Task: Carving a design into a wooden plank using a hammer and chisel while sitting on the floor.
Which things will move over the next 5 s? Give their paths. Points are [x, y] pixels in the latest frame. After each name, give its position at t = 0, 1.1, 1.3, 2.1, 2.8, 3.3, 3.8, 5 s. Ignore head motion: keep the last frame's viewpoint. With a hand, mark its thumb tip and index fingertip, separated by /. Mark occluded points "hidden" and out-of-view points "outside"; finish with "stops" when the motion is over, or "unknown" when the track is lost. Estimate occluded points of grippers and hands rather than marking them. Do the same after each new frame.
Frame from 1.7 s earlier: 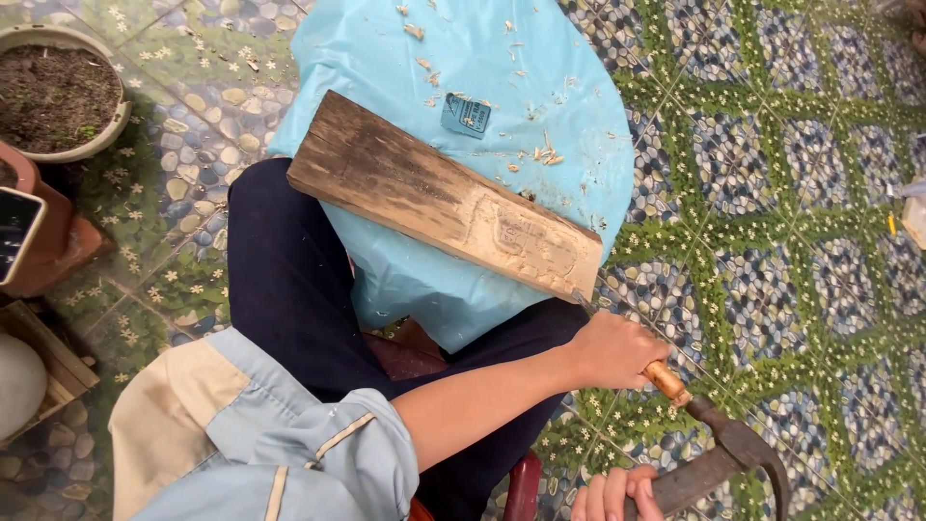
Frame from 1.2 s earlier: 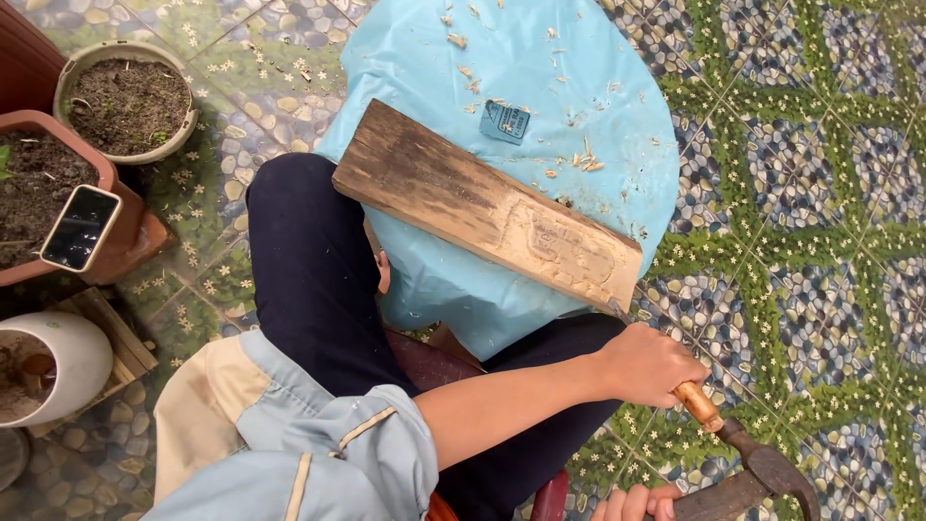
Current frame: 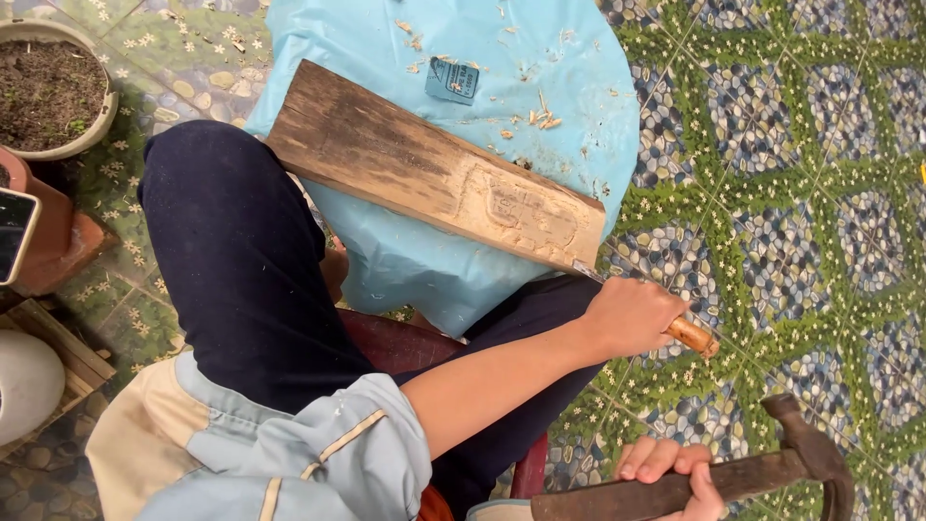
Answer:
wooden-handled chisel: [650, 310] [634, 331] [632, 332] [626, 330] [622, 334] [630, 328] [635, 319] [640, 313]
claw hammer: [728, 480] [716, 451] [720, 457] [708, 446] [709, 451] [713, 480] [700, 497] [693, 474]
left hand: [665, 325]/[663, 317] [657, 350]/[653, 343] [657, 346]/[653, 341] [642, 344]/[650, 341] [633, 360]/[642, 351] [645, 345]/[647, 345] [639, 335]/[647, 332] [653, 330]/[645, 324]
right hand: [704, 470]/[680, 468] [679, 454]/[661, 459] [677, 463]/[656, 469] [664, 455]/[644, 459] [669, 460]/[648, 461] [652, 482]/[637, 477] [635, 478]/[659, 445] [666, 470]/[645, 467]

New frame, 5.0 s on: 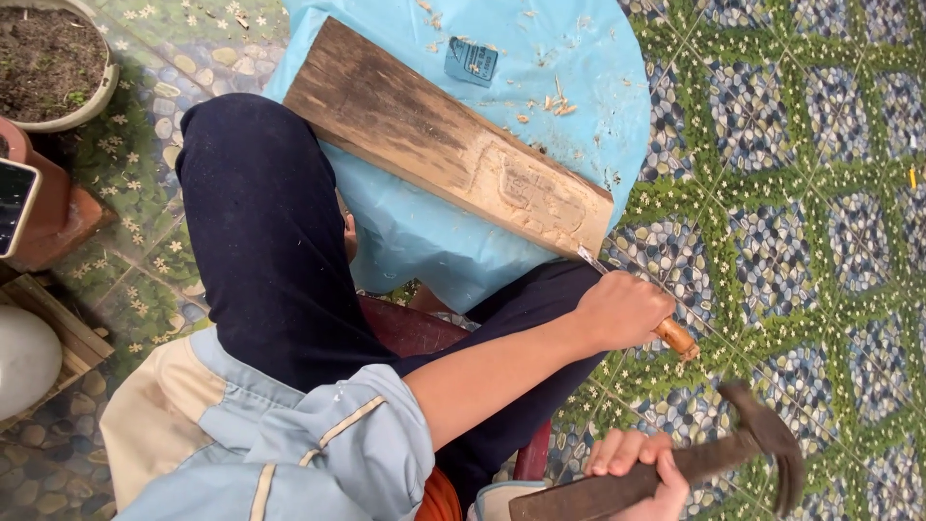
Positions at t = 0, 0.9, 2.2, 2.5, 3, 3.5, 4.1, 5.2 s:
wooden-handled chisel: [641, 305] [636, 309] [638, 306] [637, 307] [623, 303] [619, 308] [617, 312] [598, 312]
claw hammer: [693, 463] [707, 496] [728, 453] [717, 456] [700, 468] [696, 458] [695, 451] [667, 441]
left hand: [654, 322]/[646, 317] [643, 326]/[638, 319] [647, 323]/[642, 319] [639, 327]/[642, 322] [636, 325]/[634, 322] [629, 327]/[635, 323] [629, 334]/[633, 325] [632, 320]/[613, 323]
right hand: [667, 459]/[646, 456] [696, 485]/[670, 480] [710, 455]/[683, 458] [698, 455]/[674, 460] [685, 462]/[667, 467] [684, 453]/[667, 459] [681, 449]/[664, 450] [659, 439]/[645, 441]

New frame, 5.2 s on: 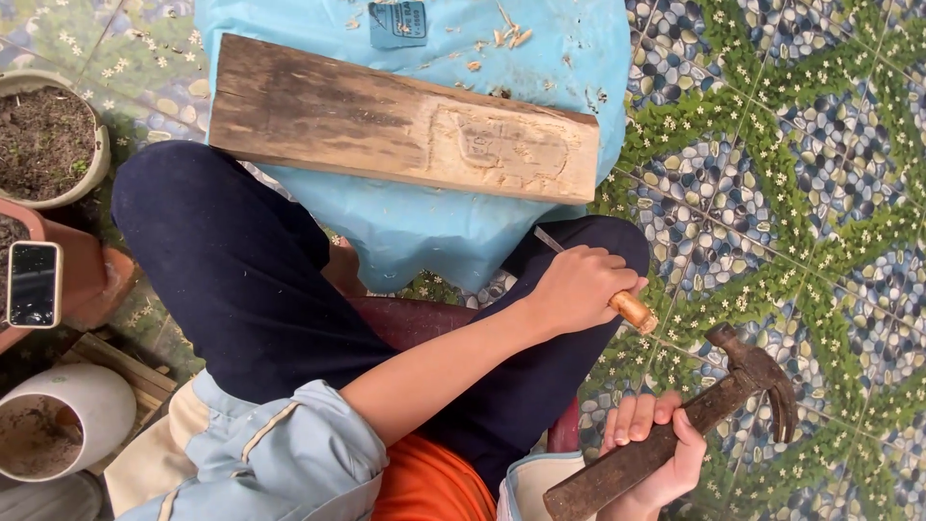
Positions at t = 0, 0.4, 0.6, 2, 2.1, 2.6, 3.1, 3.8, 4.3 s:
wooden-handled chisel: [598, 282] [611, 283] [615, 277] [635, 256] [637, 258] [629, 258] [627, 258] [556, 308] [151, 109]
claw hammer: [690, 418] [684, 413] [678, 411] [690, 405] [691, 420] [686, 403] [683, 414] [694, 403] [691, 396]
left hand: [637, 286]/[616, 292] [638, 296]/[634, 293] [641, 290]/[642, 286] [647, 275]/[643, 269] [653, 275]/[643, 268] [649, 273]/[642, 267] [646, 273]/[643, 271] [609, 304]/[576, 316] [234, 106]/[185, 112]
right hand: [682, 417]/[664, 421] [673, 412]/[656, 419] [663, 412]/[647, 418] [668, 410]/[647, 418] [674, 412]/[652, 417] [665, 404]/[644, 414] [661, 412]/[639, 419] [684, 402]/[650, 409] [679, 396]/[652, 404]

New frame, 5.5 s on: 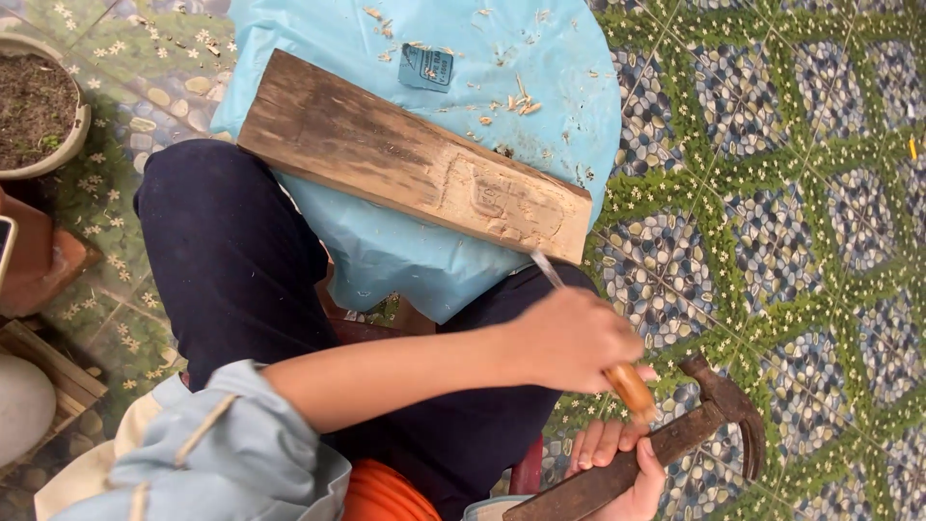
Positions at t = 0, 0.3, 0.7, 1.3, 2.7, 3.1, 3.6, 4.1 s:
wooden-handled chisel: [596, 339] [627, 331] [630, 312] [619, 306] [620, 307] [617, 301] stops
claw hammer: [664, 444] [684, 456] [689, 451] [689, 445] [662, 445] [660, 447] [675, 489] [672, 487]
left hand: [648, 377]/[604, 361] [665, 354]/[633, 348] [664, 327]/[643, 328] [666, 311]/[630, 314] [632, 323]/[635, 318] [628, 315]/[629, 313] [635, 319]/[636, 315] [642, 312]/[635, 313]
right hand: [648, 444]/[628, 445] [665, 455]/[642, 457] [662, 457]/[641, 458] [635, 441]/[628, 442] [616, 443]/[610, 440] [604, 446]/[596, 446] [612, 467]/[608, 461] [607, 462]/[608, 458]

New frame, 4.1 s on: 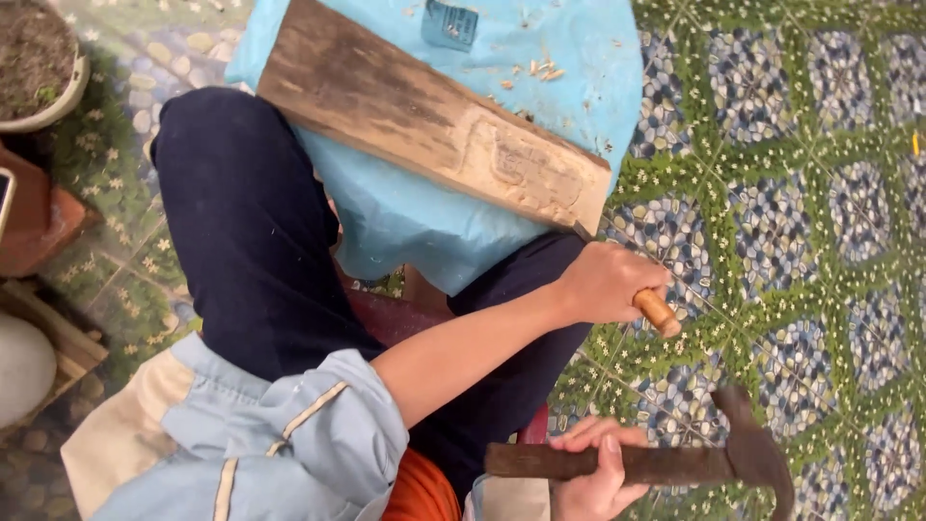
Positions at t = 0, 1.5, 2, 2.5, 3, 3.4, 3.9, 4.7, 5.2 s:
wooden-handled chisel: [629, 281] [623, 291] [626, 288] [615, 299] [614, 295] [612, 294] [613, 293] [625, 301] [627, 287]
claw hammer: [671, 466] [650, 453] [659, 435] [658, 446] [654, 452] [650, 434] [653, 439] [677, 461] [668, 431]
left hand: [651, 299]/[645, 299] [635, 311]/[639, 308] [636, 305]/[638, 300] [648, 317]/[632, 315] [643, 316]/[631, 312] [648, 316]/[628, 310] [642, 311]/[629, 309] [640, 320]/[638, 311] [638, 304]/[636, 296]
right hand: [610, 441]/[611, 437] [590, 435]/[584, 435] [608, 431]/[601, 426] [601, 436]/[600, 433] [597, 433]/[593, 432] [600, 431]/[596, 426] [598, 433]/[592, 430] [629, 447]/[617, 449] [638, 436]/[623, 443]

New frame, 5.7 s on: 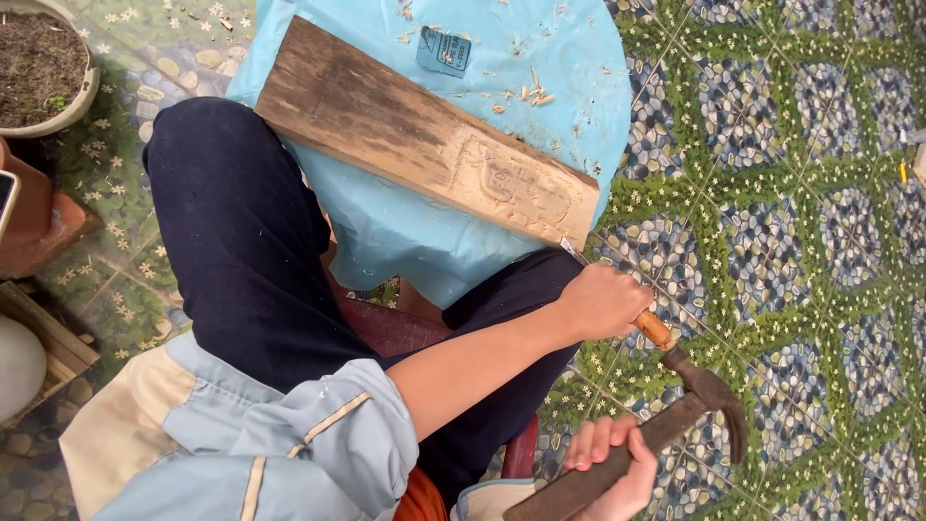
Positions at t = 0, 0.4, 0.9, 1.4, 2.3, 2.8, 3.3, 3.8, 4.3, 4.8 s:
claw hammer: [655, 433] [653, 434] [673, 445] [657, 438] [652, 439] [684, 461] [657, 448] [651, 446] [646, 470] [634, 456]
left hand: [626, 312]/[624, 305] [624, 306]/[621, 304] [625, 316]/[618, 315] [618, 319]/[615, 310] [622, 317]/[618, 311] [637, 327]/[635, 317] [640, 324]/[629, 323] [631, 314]/[628, 311] [631, 326]/[628, 324] [632, 322]/[626, 315]
right hand: [633, 433]/[617, 441] [633, 432]/[618, 442] [656, 445]/[640, 453] [637, 439]/[621, 448] [632, 440]/[617, 449] [655, 460]/[638, 462] [610, 450]/[602, 452] [622, 444]/[604, 450] [617, 457]/[593, 458] [619, 447]/[595, 448]

